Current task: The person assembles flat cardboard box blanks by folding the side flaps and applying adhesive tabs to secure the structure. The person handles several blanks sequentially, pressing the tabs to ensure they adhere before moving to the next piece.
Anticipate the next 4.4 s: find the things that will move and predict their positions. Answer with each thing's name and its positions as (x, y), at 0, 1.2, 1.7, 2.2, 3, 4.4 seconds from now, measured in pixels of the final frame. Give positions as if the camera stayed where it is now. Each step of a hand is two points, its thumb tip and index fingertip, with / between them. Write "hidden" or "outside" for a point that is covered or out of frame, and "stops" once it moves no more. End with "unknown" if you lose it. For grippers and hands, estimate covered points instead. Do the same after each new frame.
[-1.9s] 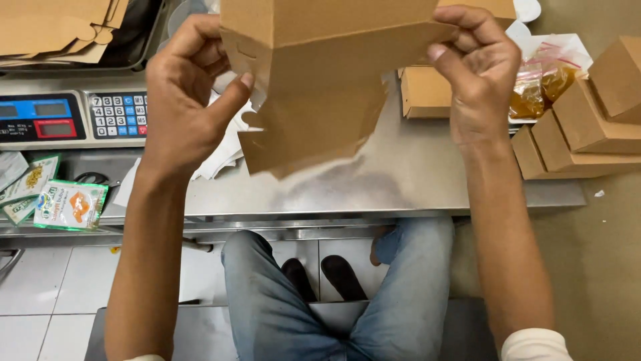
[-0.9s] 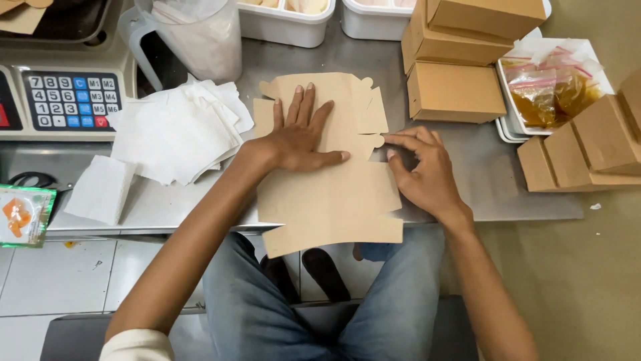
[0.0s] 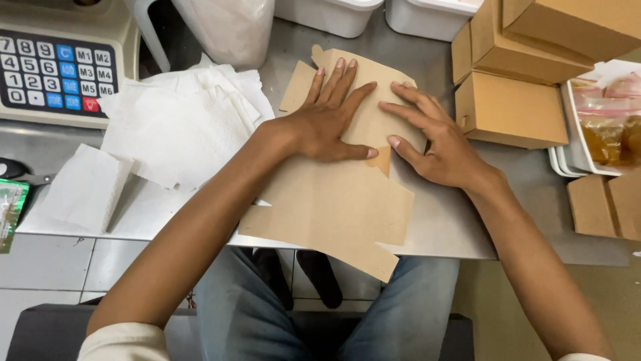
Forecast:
right hand: (392, 140)/(379, 107) (387, 174)/(382, 110) (388, 148)/(391, 95) (384, 167)/(385, 103) (390, 144)/(386, 104) (385, 173)/(384, 108)

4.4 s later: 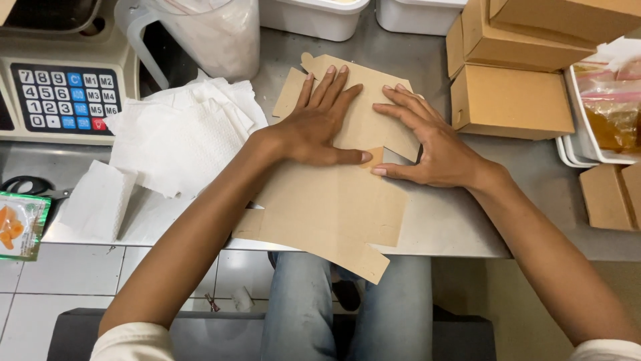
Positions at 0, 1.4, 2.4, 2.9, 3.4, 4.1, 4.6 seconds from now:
right hand: (378, 173)/(374, 108) (380, 169)/(375, 113) (382, 155)/(373, 114) (380, 170)/(374, 116) (381, 175)/(374, 116) stops

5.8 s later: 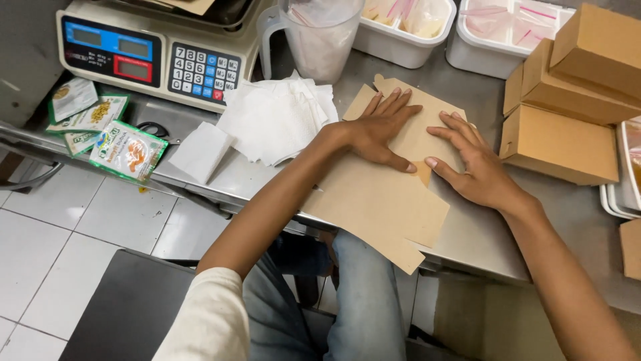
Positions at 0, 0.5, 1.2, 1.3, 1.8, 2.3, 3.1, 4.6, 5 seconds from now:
left hand: (414, 173)/(421, 108) (410, 180)/(412, 109) (410, 168)/(405, 109) stops
right hand: (430, 162)/(427, 131) (422, 165)/(418, 131) (418, 173)/(417, 129) (418, 176)/(416, 130) (419, 180)/(418, 130) (424, 166)/(419, 131) (419, 179)/(418, 132) (421, 181)/(418, 135) (424, 162)/(418, 134)

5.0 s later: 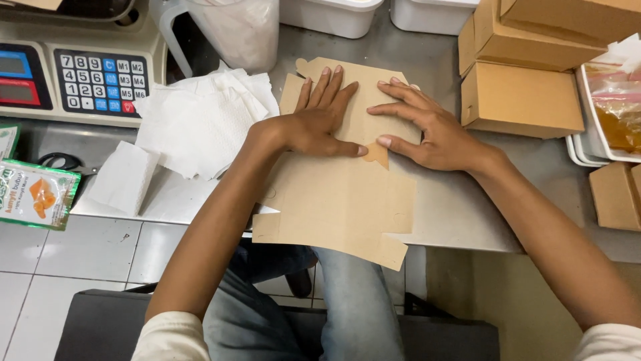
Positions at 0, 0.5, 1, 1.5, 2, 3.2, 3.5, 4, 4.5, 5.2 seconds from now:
flat brown cardboard box blank: (339, 158) (339, 158) (350, 153) (356, 158) (368, 157) stops
left hand: (367, 157)/(354, 88) (366, 156)/(358, 85) (307, 107)/(302, 106) (293, 155)/(295, 135) (322, 151)/(331, 140) (321, 155)/(325, 122) (319, 165)/(325, 125) (324, 137)/(326, 119) (321, 154)/(326, 122) (316, 166)/(328, 124)
right hand: (381, 144)/(370, 114) (380, 154)/(371, 115) (387, 158)/(368, 119) (368, 117)/(382, 123) (343, 105)/(344, 105) (337, 149)/(328, 103) stops

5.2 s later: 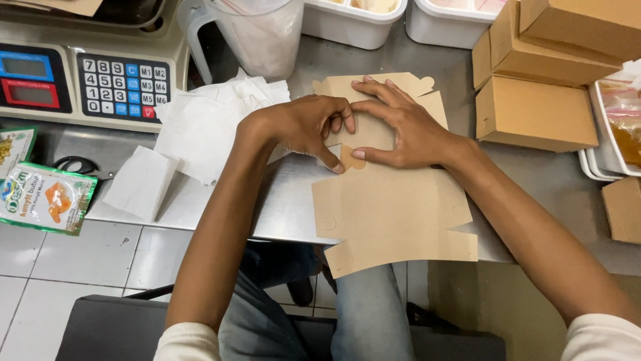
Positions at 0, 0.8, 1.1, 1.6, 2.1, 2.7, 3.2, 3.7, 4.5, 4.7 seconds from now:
flat brown cardboard box blank: (385, 165) (385, 166) (386, 166) (386, 166) (385, 166) (386, 165) (385, 172) (393, 173) (401, 78) (387, 125)
left hand: (334, 176)/(345, 134) (340, 161)/(346, 132) (337, 171)/(347, 132) (337, 174)/(348, 133) (348, 159)/(351, 134) (343, 159)/(351, 135) (340, 175)/(354, 148) (334, 161)/(346, 150) (344, 99)/(351, 86) (345, 126)/(336, 141)
right hand: (355, 158)/(346, 113) (356, 159)/(347, 113) (355, 158)/(346, 113) (356, 158)/(347, 111) (358, 157)/(347, 112) (359, 158)/(349, 113) (449, 135)/(411, 134) (446, 160)/(433, 154) (457, 79)/(457, 80) (432, 120)/(467, 128)

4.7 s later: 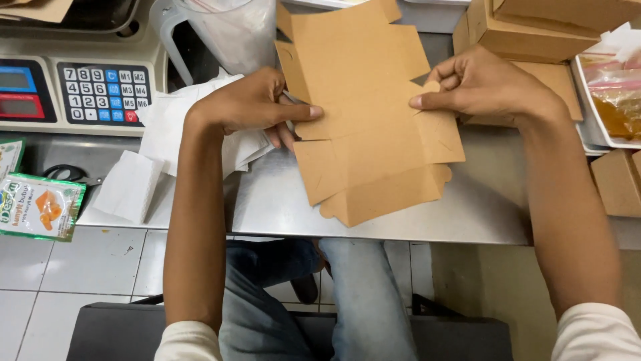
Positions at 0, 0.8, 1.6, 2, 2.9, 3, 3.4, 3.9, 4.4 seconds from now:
flat brown cardboard box blank: (365, 112) (346, 158) (345, 158) (344, 158) (345, 157) (344, 157) (345, 158) (343, 158) (348, 159)
left hand: (322, 116)/(315, 132) (365, 160)/(365, 125) (370, 146)/(363, 127) (369, 146)/(363, 126) (370, 147)/(365, 127) (371, 147)/(365, 127) (370, 147)/(363, 128) (370, 148)/(365, 127) (332, 129)/(332, 126)
right hand: (410, 104)/(445, 110) (384, 143)/(400, 160) (390, 130)/(397, 131) (383, 136)/(396, 137) (386, 147)/(391, 136) (386, 136)/(391, 133) (384, 144)/(389, 134) (387, 155)/(385, 134) (390, 163)/(375, 131)

